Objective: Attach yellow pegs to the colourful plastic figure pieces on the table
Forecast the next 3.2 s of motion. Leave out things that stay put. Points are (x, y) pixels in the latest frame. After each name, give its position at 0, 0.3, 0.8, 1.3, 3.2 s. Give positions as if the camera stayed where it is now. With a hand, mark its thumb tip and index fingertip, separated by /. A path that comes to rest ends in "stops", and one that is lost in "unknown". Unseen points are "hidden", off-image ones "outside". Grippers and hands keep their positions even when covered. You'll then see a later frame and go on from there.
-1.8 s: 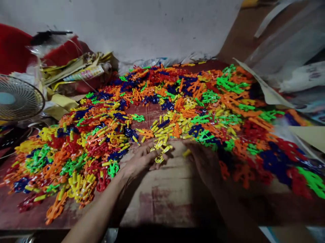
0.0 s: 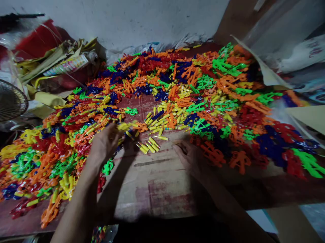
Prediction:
orange plastic figure: (140, 126) (140, 126) (143, 126) (138, 132) (161, 145)
yellow peg: hidden hidden (179, 146) (151, 134) hidden
left hand: (125, 134)/(123, 132) (115, 124)/(113, 120) (142, 126)/(142, 127) (141, 130)/(141, 129) (167, 144)/(165, 147)
right hand: (172, 146)/(171, 147) (163, 138)/(161, 138) (175, 148)/(176, 144) (163, 143)/(159, 142) (183, 141)/(182, 142)

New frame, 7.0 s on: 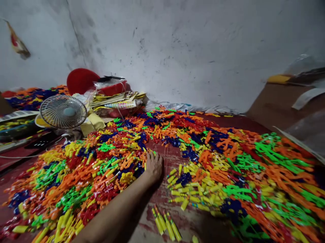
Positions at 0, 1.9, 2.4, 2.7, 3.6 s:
orange plastic figure: hidden hidden hidden (198, 241) (178, 242)

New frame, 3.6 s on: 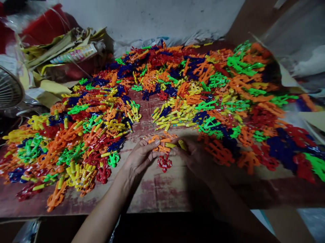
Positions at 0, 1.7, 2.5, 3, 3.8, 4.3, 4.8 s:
red plastic figure: (165, 161) (165, 161) (166, 152) (167, 158) hidden hidden hidden
yellow peg: (182, 144) (182, 154) (186, 151) (176, 156) hidden hidden hidden
left hand: (162, 142)/(162, 139) (114, 116)/(107, 108) (172, 155)/(167, 155) (170, 152)/(168, 158) (112, 121)/(108, 113) (135, 137)/(136, 132) (164, 140)/(166, 138)
right hand: (173, 146)/(171, 146) (180, 145)/(179, 153) (189, 149)/(186, 149) (178, 152)/(179, 156) (175, 152)/(170, 148) (149, 146)/(146, 132) unknown

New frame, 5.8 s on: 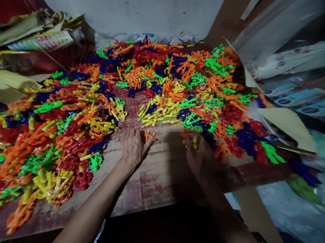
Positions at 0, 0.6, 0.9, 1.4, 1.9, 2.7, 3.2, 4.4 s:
orange plastic figure: (149, 136) (155, 142) (158, 146) (158, 149) (157, 149) (158, 149) (158, 152) (156, 153)
bunch of yellow pegs: (190, 142) (172, 137) (172, 142) (170, 145) (170, 146) (171, 148) (171, 150) (174, 152)
left hand: (150, 138)/(142, 135) (161, 141)/(158, 140) (161, 144)/(158, 145) (161, 145)/(159, 147) (160, 146)/(160, 149) (161, 148)/(157, 149) (162, 149)/(160, 151) (162, 152)/(159, 155)
right hand: (184, 136)/(185, 137) (173, 130)/(173, 130) (171, 134)/(170, 134) (172, 135)/(167, 136) (172, 139)/(172, 137) (171, 141)/(173, 139) (170, 144)/(173, 142) (170, 147)/(171, 145)

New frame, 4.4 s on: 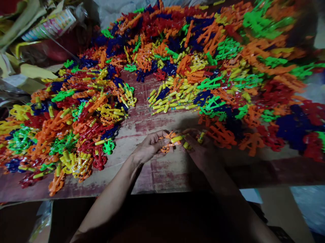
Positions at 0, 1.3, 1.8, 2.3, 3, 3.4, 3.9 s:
dark blue plastic figure: hidden hidden hidden (166, 115) (169, 128) stops
bunch of yellow pegs: (189, 141) (191, 141) (191, 140) (194, 139) (199, 138) (197, 139) (195, 139)
left hand: (175, 141)/(171, 143) (166, 97)/(161, 98) (166, 97)/(162, 95) (164, 115)/(165, 104) (172, 125)/(168, 121) (173, 127)/(168, 124) (169, 127)/(168, 123)
right hand: (184, 136)/(185, 134) (194, 128)/(187, 139) (192, 126)/(185, 134) unknown

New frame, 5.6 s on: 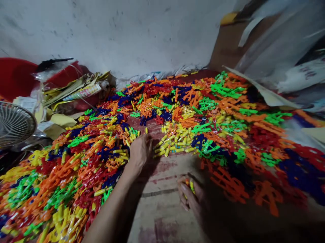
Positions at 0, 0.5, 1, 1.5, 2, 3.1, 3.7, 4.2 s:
dark blue plastic figure: hidden hidden (147, 123) (160, 174) (169, 181) (171, 185) (177, 187) (178, 187)
bunch of yellow pegs: (190, 185) (188, 183) (185, 182) (191, 181) (200, 193) (199, 200) (205, 206) (204, 197)
left hand: (152, 140)/(153, 140) (168, 120)/(169, 111) (154, 123)/(154, 123) (160, 170)/(161, 169) (170, 177)/(167, 177) (171, 178)/(170, 180) (177, 181)/(175, 180) (179, 182)/(177, 182)

